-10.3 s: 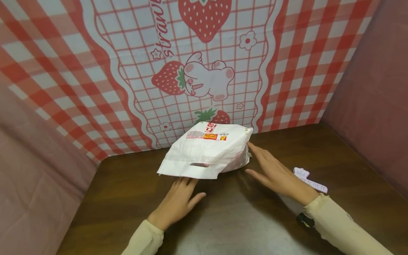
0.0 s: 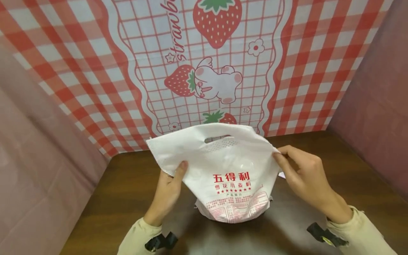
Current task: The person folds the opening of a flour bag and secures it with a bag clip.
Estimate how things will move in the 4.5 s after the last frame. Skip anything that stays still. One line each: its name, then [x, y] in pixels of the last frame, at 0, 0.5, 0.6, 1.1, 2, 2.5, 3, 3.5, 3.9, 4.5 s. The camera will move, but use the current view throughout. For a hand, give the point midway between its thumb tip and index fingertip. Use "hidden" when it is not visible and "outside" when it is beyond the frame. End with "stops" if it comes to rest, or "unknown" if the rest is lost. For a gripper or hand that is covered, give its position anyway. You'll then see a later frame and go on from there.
white flour bag with red print: [226, 174] [224, 165] [224, 166] [222, 169] [222, 171] [223, 173] [229, 173] [231, 173] [228, 175] [220, 174]
left hand: [191, 159] [191, 148] [191, 148] [183, 147] [154, 137] [181, 150] [235, 127] [232, 125] [222, 131] [215, 132]
right hand: [276, 155] [272, 150] [272, 150] [269, 153] [268, 154] [269, 154] [270, 156] [270, 160] stops

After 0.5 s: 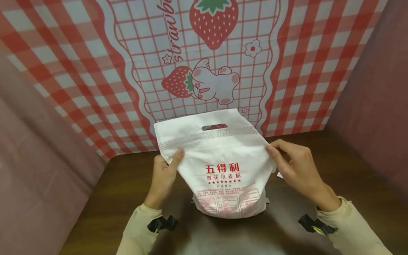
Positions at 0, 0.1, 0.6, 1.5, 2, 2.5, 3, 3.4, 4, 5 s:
white flour bag with red print: [222, 166] [222, 167] [219, 170] [219, 173] [220, 175] [226, 175] [228, 174] [225, 176] [217, 175] [220, 175]
left hand: [188, 150] [188, 150] [181, 149] [151, 139] [177, 152] [232, 129] [228, 126] [218, 133] [212, 134] [210, 132]
right hand: [269, 150] [269, 151] [266, 154] [265, 155] [266, 155] [267, 157] [267, 161] stops

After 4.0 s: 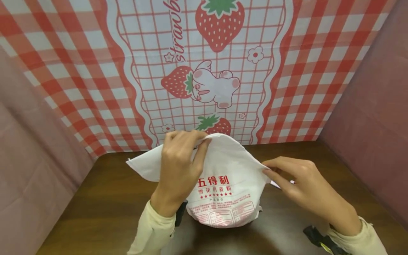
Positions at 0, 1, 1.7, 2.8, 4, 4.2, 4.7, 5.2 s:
left hand: [214, 139] [213, 138] [218, 148] [208, 153] [215, 157] [215, 157] [216, 158] [209, 160]
right hand: [265, 171] [268, 172] [268, 174] [268, 182] [265, 184] [265, 177] [258, 176] [260, 179]

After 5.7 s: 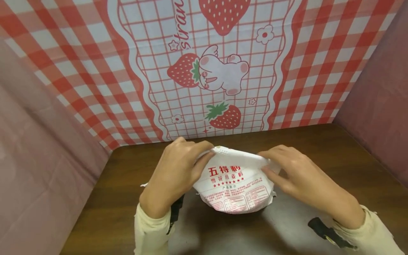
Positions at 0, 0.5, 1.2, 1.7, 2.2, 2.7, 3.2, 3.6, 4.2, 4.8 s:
right hand: [262, 164] [224, 157] [228, 161] [236, 163] [240, 163] [243, 162] [245, 161] [253, 161] [263, 163] [273, 164]

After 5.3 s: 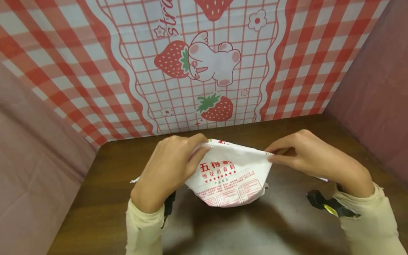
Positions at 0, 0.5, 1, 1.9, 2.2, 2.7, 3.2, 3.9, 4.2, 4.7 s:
lilac plastic bag clip: [322, 179] [322, 179] [322, 179] [308, 165] [317, 164] [317, 143] [313, 138] hidden hidden hidden
right hand: [271, 157] [296, 150] [300, 155] [305, 159] [313, 156] [309, 138] [307, 132] [291, 141] [285, 139] [273, 141]

